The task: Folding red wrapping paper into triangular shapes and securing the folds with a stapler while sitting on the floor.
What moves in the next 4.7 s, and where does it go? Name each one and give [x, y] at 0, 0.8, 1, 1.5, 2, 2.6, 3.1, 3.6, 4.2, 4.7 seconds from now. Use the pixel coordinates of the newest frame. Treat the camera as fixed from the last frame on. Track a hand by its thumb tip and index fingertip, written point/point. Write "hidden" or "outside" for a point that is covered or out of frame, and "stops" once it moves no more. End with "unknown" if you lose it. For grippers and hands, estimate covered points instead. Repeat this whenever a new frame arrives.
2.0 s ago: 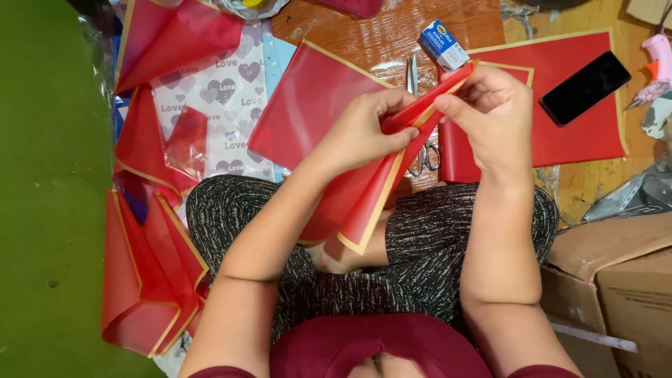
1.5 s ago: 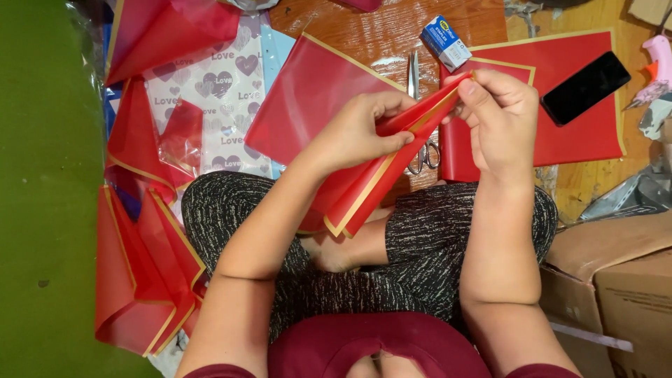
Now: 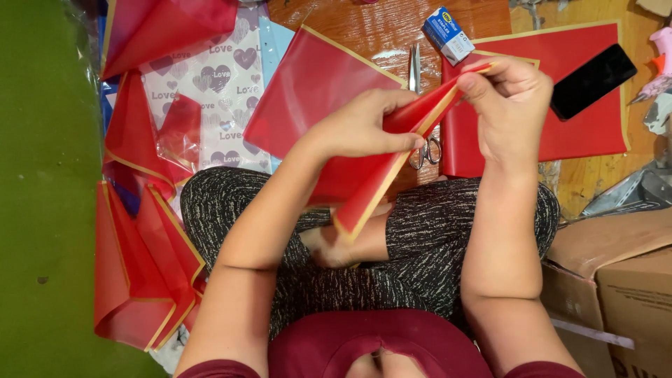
red gold-edged wrapping paper sheet: [376, 170] [380, 161] [380, 161] [376, 165] [377, 170] [377, 173] [385, 158] [401, 155] [359, 122] [347, 123]
left hand: [411, 142]/[422, 124] [408, 132]/[423, 112] [408, 132]/[421, 115] [405, 140]/[422, 122] [405, 146]/[420, 132] [404, 150]/[417, 136] [407, 146]/[418, 129] [443, 120]/[452, 90] [336, 46]/[337, 34] [318, 79]/[316, 66]
right hand: [459, 82]/[469, 70] [438, 92]/[445, 75] [434, 91]/[442, 71] [474, 71]/[463, 56] [468, 64]/[460, 60] [464, 65]/[458, 65] [484, 52]/[480, 51] [476, 57]/[474, 59] [385, 80]/[389, 67] [378, 109]/[382, 94]

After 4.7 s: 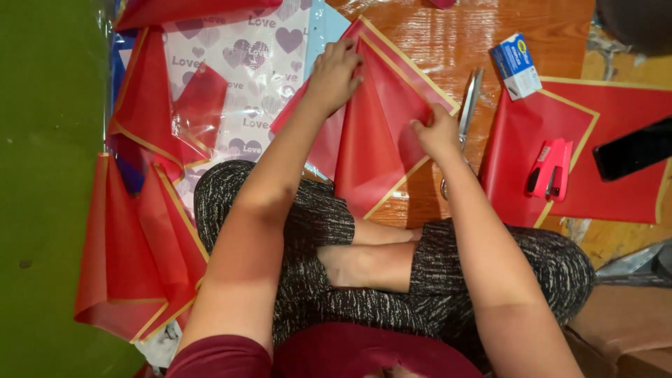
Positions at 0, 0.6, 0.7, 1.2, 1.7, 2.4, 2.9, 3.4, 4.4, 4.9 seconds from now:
red gold-edged wrapping paper sheet: [378, 131] [380, 134] [380, 134] [363, 136] [361, 132] [361, 133] [365, 139] [389, 152] [448, 251] [447, 252]
left hand: [358, 76]/[359, 60] [364, 82]/[367, 59] [364, 82]/[366, 61] [361, 84]/[358, 61] [359, 69]/[360, 48] [361, 71]/[361, 45] [359, 73]/[355, 54] [428, 87]/[425, 62] [507, 208]/[536, 186] [509, 209]/[535, 192]
right hand: [416, 125]/[423, 109] [428, 120]/[429, 117] [431, 119]/[430, 118] [375, 146]/[373, 140] [369, 148]/[370, 155] [363, 151]/[371, 168] [365, 157]/[383, 170] [471, 118]/[472, 112] [601, 183]/[599, 156] [570, 166]/[583, 150]

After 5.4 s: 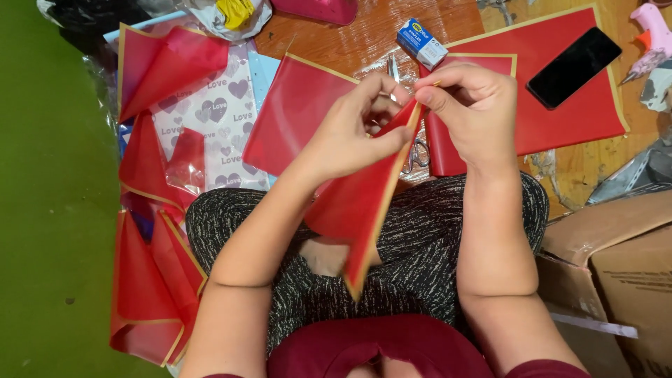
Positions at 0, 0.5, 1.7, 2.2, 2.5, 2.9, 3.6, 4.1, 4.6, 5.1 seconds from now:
red gold-edged wrapping paper sheet: [362, 197] [353, 192] [353, 188] [351, 190] [353, 195] [351, 198] [346, 217] [356, 224] [362, 231] [368, 233]
pink stapler: hidden hidden hidden hidden hidden [491, 126] [510, 51] [490, 75] [490, 80] [483, 81]
left hand: [402, 138]/[401, 108] [404, 127]/[409, 118] [398, 127]/[400, 121] [398, 128]/[401, 120] [404, 129]/[408, 117] [395, 130]/[401, 118] [394, 155]/[404, 142] [421, 143]/[410, 115] [423, 142]/[418, 111] [420, 141]/[417, 114]
right hand: [415, 97]/[421, 85] [416, 92]/[442, 76] [410, 113]/[419, 104] [418, 110]/[422, 96] [418, 106]/[434, 94] [477, 95]/[506, 77] [531, 60]/[496, 37] [510, 73]/[468, 68] [499, 80]/[467, 73] [499, 78]/[467, 68]

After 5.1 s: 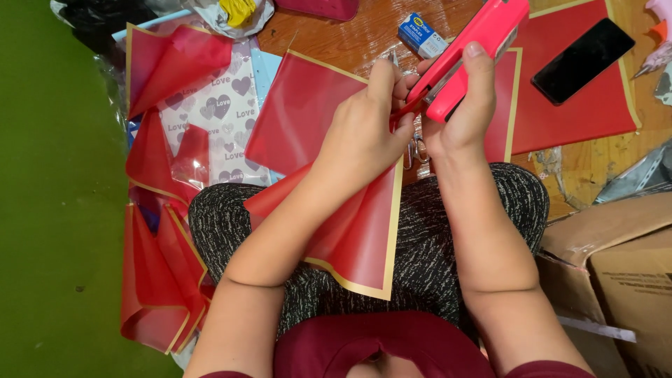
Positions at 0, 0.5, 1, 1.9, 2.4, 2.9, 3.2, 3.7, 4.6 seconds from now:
red gold-edged wrapping paper sheet: [355, 215] [351, 214] [204, 208] [136, 205] stops
red gold-edged wrapping paper sheet: [302, 112] [302, 112] [302, 112] [315, 122] [311, 123] [328, 109] [333, 122] [340, 117] [339, 116]
pink stapler: [467, 58] [466, 55] [500, 45] [481, 98] stops
left hand: [402, 120]/[396, 90] [400, 124]/[393, 93] [213, 115]/[220, 96] [272, 152]/[263, 141] [262, 139]/[263, 134] [326, 131]/[319, 135] [320, 106]/[321, 95] [327, 100]/[320, 73] [332, 102]/[317, 76]
right hand: [480, 53]/[452, 45] [468, 54]/[442, 53] [481, 61]/[491, 49] [339, 118]/[338, 107] [337, 118]/[337, 109] [331, 115]/[332, 119] [344, 120]/[344, 112] [379, 100]/[387, 89] [403, 90]/[399, 83]

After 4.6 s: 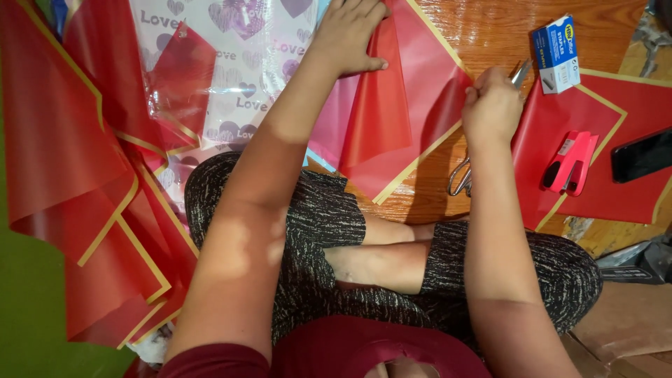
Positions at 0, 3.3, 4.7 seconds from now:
red gold-edged wrapping paper sheet: [401, 100] [371, 110] [371, 100]
left hand: [385, 63]/[385, 16] [367, 23]/[360, 10] [368, 24]/[357, 23]
right hand: [478, 97]/[479, 86] [380, 125]/[379, 128] [382, 123]/[379, 139]

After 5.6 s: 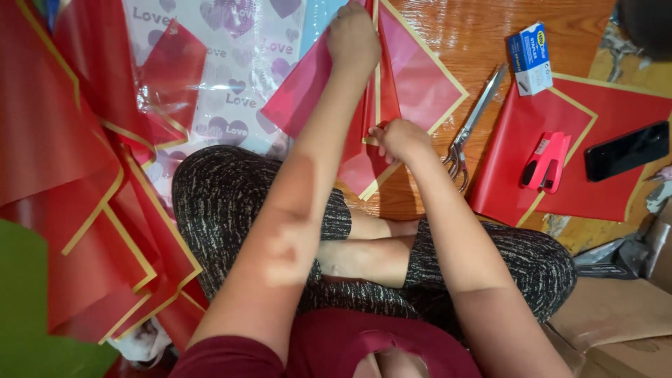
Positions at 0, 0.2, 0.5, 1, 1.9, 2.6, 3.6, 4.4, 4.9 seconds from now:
red gold-edged wrapping paper sheet: [376, 103] [379, 104] [421, 138] [441, 224] [475, 243] [471, 243] [435, 212] [452, 226] [439, 234]
left hand: [367, 29]/[357, 14] [376, 27]/[376, 14] [475, 81]/[489, 40] [525, 207]/[557, 173] [556, 210]/[580, 193] [555, 207]/[583, 199] [517, 190]/[530, 173] [536, 190]/[539, 184] [541, 200]/[557, 183]
right hand: [373, 128]/[384, 158] [378, 135]/[385, 157] [516, 131]/[519, 113] [610, 158]/[587, 150] [609, 172]/[602, 169] [585, 185]/[612, 181] [550, 162]/[557, 151] [564, 169]/[567, 171] [571, 178]/[568, 170]

